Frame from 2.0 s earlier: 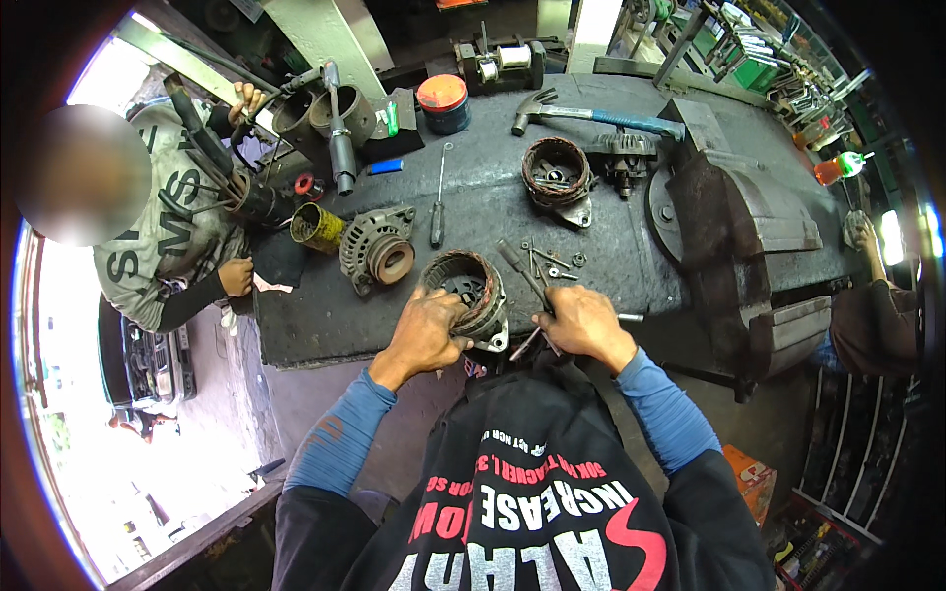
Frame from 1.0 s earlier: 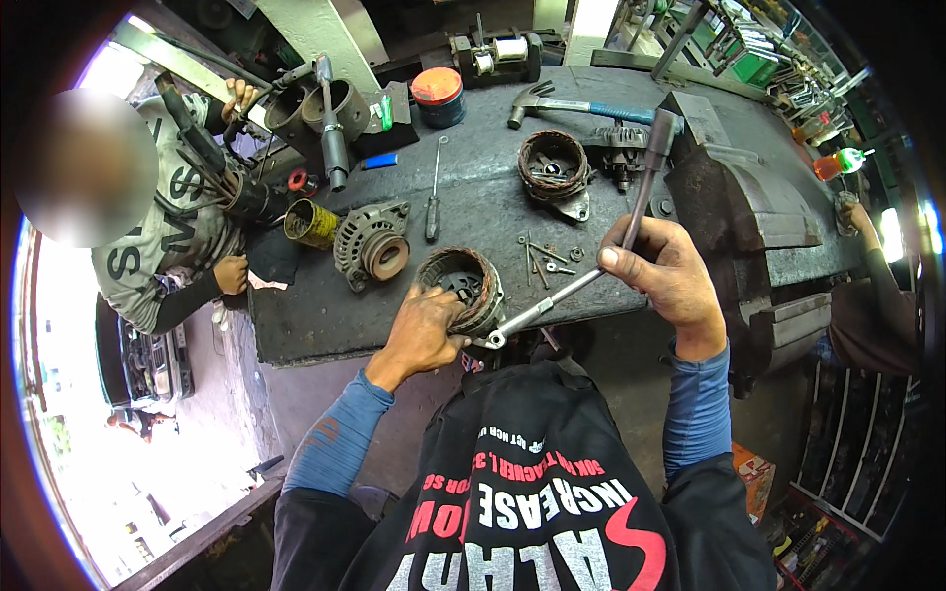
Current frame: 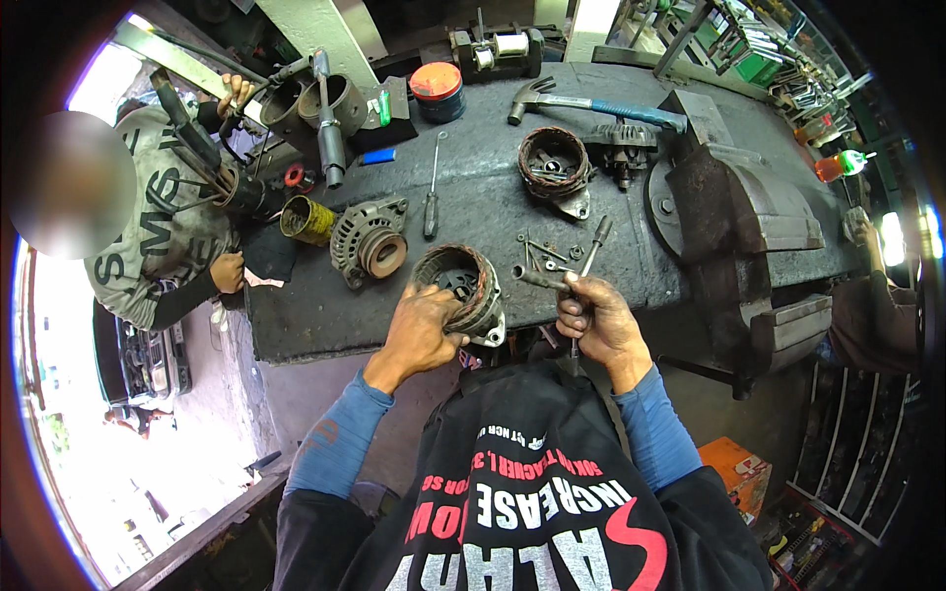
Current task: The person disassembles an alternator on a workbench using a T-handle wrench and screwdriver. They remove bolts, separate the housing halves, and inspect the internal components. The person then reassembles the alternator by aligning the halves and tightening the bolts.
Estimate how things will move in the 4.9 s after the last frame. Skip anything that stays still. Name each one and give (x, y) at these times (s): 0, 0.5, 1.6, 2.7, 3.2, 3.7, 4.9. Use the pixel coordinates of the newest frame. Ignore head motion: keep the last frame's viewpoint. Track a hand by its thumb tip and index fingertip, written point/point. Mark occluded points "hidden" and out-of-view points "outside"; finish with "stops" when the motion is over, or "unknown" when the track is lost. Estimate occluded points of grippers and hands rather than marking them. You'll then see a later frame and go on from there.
Y-shaped socket wrench: (576, 290) (570, 291) (555, 260) (609, 283) (591, 259) (548, 286) (615, 274)
silver alternator rear housing: (475, 307) (473, 289) (484, 297) hidden (456, 246) (469, 256) (473, 260)
stator with white rectifier assembly: (454, 284) (453, 266) (467, 270) hidden (418, 228) (436, 247) (435, 260)
left hand: (466, 343)/(457, 314) (469, 327)/(455, 296) (469, 327)/(473, 299) (472, 303)/(449, 283) (466, 252)/(460, 237) (475, 260)/(469, 231) (448, 259)/(440, 236)
right hand: (571, 273)/(573, 288) (559, 279)/(564, 290) (538, 274)/(564, 265) (588, 282)/(597, 276) (567, 260)/(572, 243) (523, 277)/(526, 248) (595, 262)/(593, 263)

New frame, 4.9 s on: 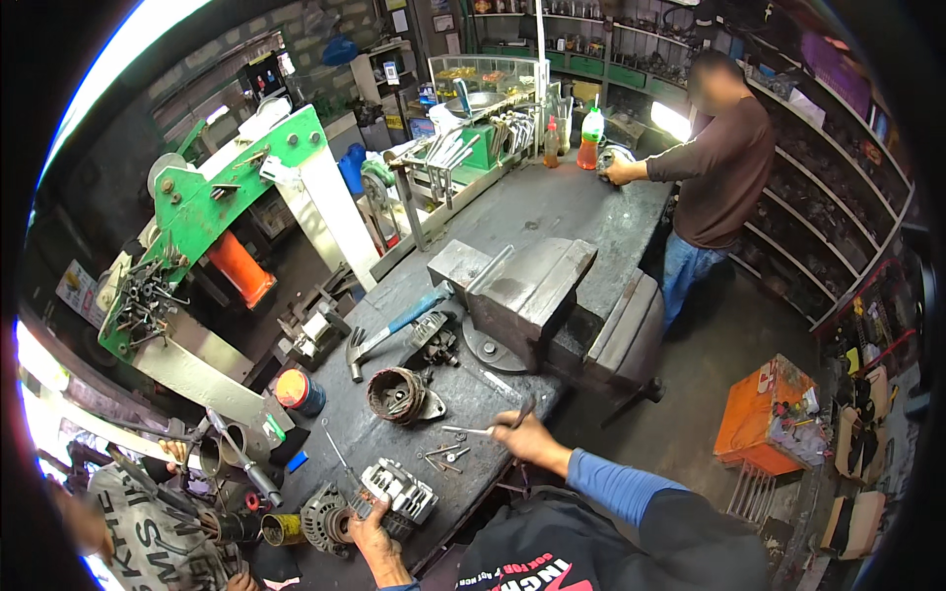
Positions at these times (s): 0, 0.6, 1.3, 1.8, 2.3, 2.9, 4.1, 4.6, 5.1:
Y-shaped socket wrench: (503, 431) (499, 405) (467, 416) stops
silver alternator rear housing: (404, 491) (403, 489) (404, 484) (403, 478) (407, 478) (411, 477) (391, 456) (395, 425) (421, 395)
stator with white rectifier assembly: (378, 505) (379, 502) (382, 501) (389, 504) (401, 504) (410, 503) (406, 490) stops
left hand: (386, 500)/(372, 487) (389, 500)/(373, 484) (388, 498)/(374, 481) (394, 499)/(381, 479) (364, 499)/(385, 475) (379, 494)/(392, 472) (371, 494)/(385, 469) (369, 494)/(382, 472) (367, 495)/(378, 475)
right hand: (484, 434)/(486, 433) (481, 401)/(485, 402) (416, 468)/(424, 442) (424, 495)/(404, 446) (419, 504)/(400, 438) (422, 508)/(400, 438) (406, 484)/(384, 408) (406, 456)/(393, 379) (423, 422)/(425, 351)

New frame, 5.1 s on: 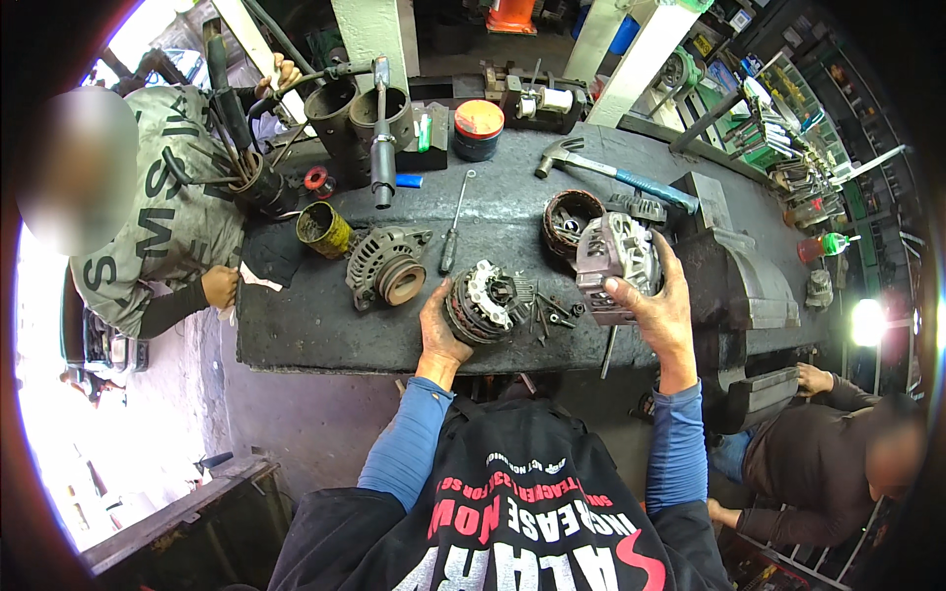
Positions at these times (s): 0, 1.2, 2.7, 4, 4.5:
silver alternator rear housing: (618, 263) (637, 319) (590, 303) (514, 222) (503, 225)
left hand: (445, 279)/(471, 272) (437, 281)/(462, 275) (439, 281)/(460, 277) (442, 291)/(459, 295) (438, 295)/(445, 292)
right hand: (604, 286)/(651, 236) (647, 320)/(643, 304) (633, 301)/(601, 294) (567, 201)/(528, 202) (540, 203)/(509, 208)

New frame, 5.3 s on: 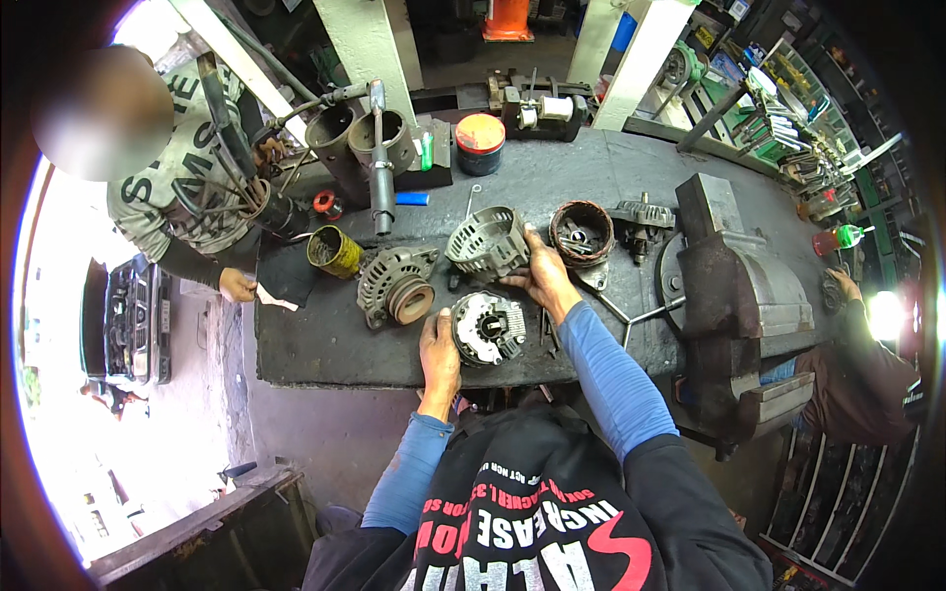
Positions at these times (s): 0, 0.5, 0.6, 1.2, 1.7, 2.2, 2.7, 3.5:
silver alternator rear housing: (488, 244) (494, 246) (492, 248) (499, 255) stops
left hand: (442, 310)/(453, 313) (443, 308)/(454, 312) (441, 309)/(453, 314) (443, 308)/(455, 316) (442, 313)/(452, 317) (441, 322)/(437, 333) (420, 326)/(420, 325) (489, 379)/(491, 303)
right hand: (529, 224)/(508, 237) (536, 231)/(518, 241) (536, 232)/(519, 244) (531, 252)/(545, 245) (552, 247)/(562, 235) (584, 278)/(587, 267) (579, 346)/(583, 335) (546, 351)/(540, 351)

